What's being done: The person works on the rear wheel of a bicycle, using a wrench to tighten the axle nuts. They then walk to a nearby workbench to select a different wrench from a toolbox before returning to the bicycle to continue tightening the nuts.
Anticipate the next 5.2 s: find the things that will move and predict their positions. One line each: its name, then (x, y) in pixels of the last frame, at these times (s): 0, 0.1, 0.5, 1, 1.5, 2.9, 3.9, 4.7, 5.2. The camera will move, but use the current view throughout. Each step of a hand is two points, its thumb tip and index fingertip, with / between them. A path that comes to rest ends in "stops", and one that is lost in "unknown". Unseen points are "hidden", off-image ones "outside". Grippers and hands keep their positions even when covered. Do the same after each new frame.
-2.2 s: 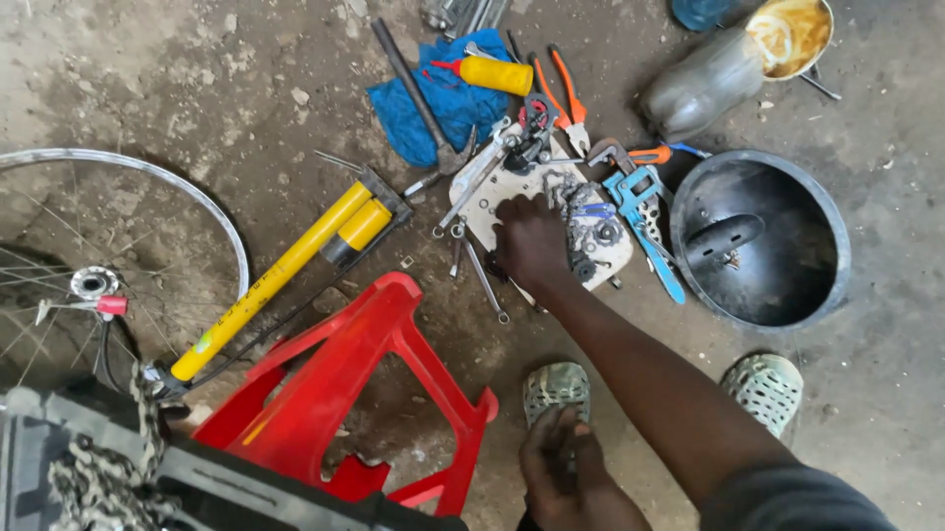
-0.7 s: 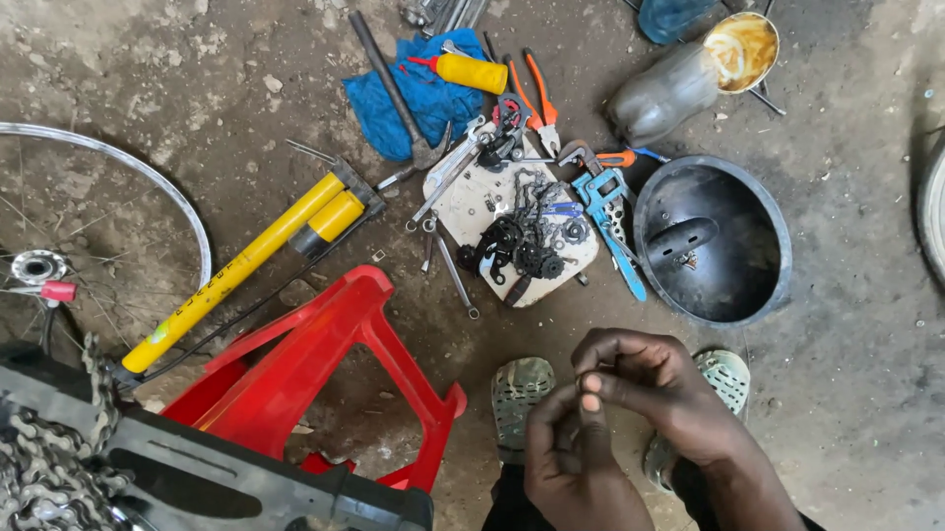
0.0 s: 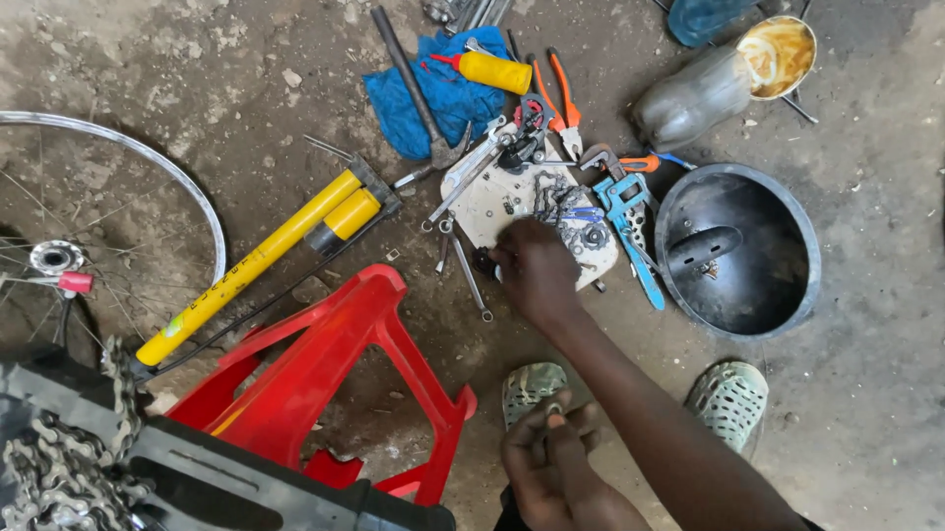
small silver nut: (508, 208) (504, 208) (488, 206) (700, 260) (785, 293) hidden hidden hidden hidden
small metal washer: (554, 410) (548, 413) (547, 406) (594, 399) (639, 408) (595, 417) (608, 390) hidden hidden
left hand: (562, 419)/(570, 410) (554, 416)/(560, 407) (553, 421)/(551, 413) (601, 417)/(598, 403) (644, 423)/(644, 411) (595, 426)/(604, 414) (606, 400)/(605, 391) (578, 408)/(548, 386) unknown
right hand: (496, 265)/(507, 265) (482, 237)/(488, 232) (500, 212)/(493, 209) (661, 277)/(671, 255) (731, 297)/(734, 277) (528, 238)/(514, 233) (636, 391)/(611, 389) (540, 226)/(533, 226) unknown

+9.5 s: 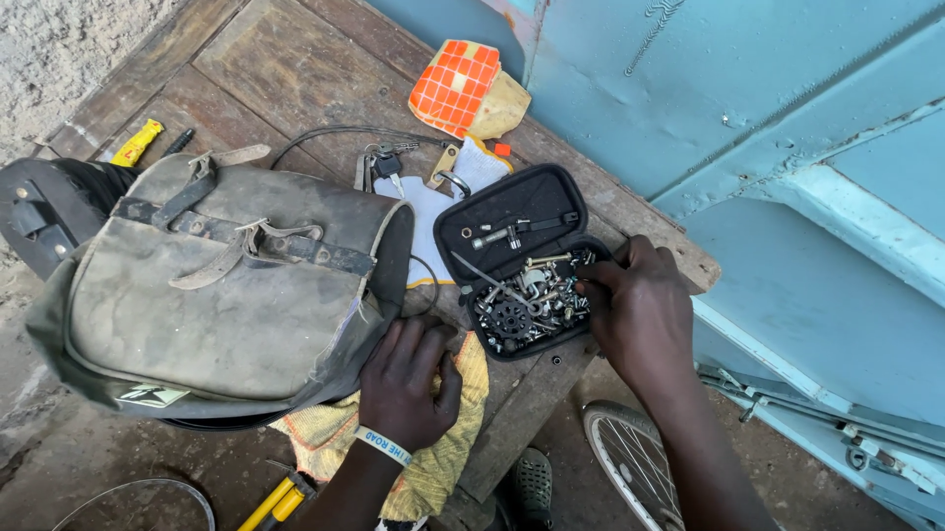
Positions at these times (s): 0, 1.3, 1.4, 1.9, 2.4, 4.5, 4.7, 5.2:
left hand: (445, 355)/(453, 336) (448, 352)/(453, 333) (446, 355)/(449, 332) (430, 431)/(419, 430) outside outside outside outside
right hand: (581, 281)/(581, 268) (583, 298)/(593, 273) (604, 312)/(619, 289) outside outside outside outside outside

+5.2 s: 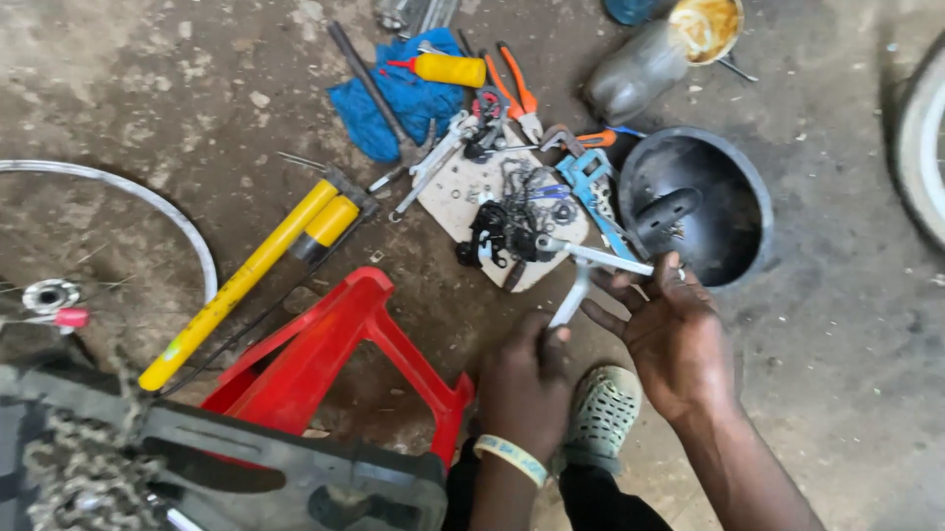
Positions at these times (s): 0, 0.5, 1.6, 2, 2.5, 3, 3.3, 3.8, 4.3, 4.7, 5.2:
long silver double-ended ring spanner: (567, 307) (579, 300) (515, 330) (539, 261) (583, 207) outside outside hidden outside outside outside
short silver spanner: (608, 260) (679, 291) (588, 290) (566, 237) hidden hidden hidden hidden hidden hidden hidden
left hand: (554, 334)/(563, 339) (584, 327)/(600, 311) (533, 367)/(527, 339) (547, 289)/(543, 254) (590, 286)/(592, 243) outside outside unknown
right hand: (658, 266)/(662, 278) (740, 292)/(729, 310) (602, 313)/(596, 300) (592, 247)/(606, 230) (657, 265)/(663, 279) outside outside unknown

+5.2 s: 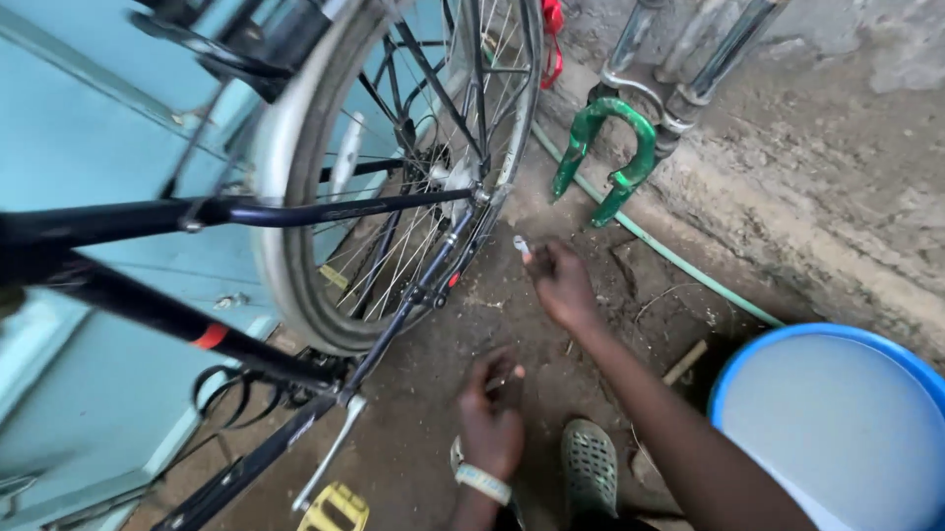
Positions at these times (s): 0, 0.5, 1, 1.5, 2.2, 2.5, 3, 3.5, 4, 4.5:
long silver double-ended ring spanner: (532, 260) (519, 214) (524, 262) (499, 221) (503, 217) (497, 217) (499, 209) (497, 210) (499, 210) (506, 209)
black kickstand with red label: (458, 274) (465, 273) (472, 288) (461, 323) stops
left hand: (516, 370)/(510, 351) (490, 240)/(481, 247) (495, 270)/(489, 271) (484, 320)/(469, 335) (473, 237)/(479, 234) (496, 254)/(490, 250) (490, 222)/(476, 215) (482, 230)/(466, 227) (488, 226)/(473, 217) (483, 215)/(475, 212)
right hand: (529, 257)/(528, 260) (516, 222)/(518, 216) (522, 263)/(525, 255) (489, 228)/(495, 223) (485, 228)/(483, 218) (480, 221)/(480, 214) (487, 215)/(478, 210) (489, 217)/(482, 212) (490, 214)/(483, 212) (496, 215)/(493, 215)

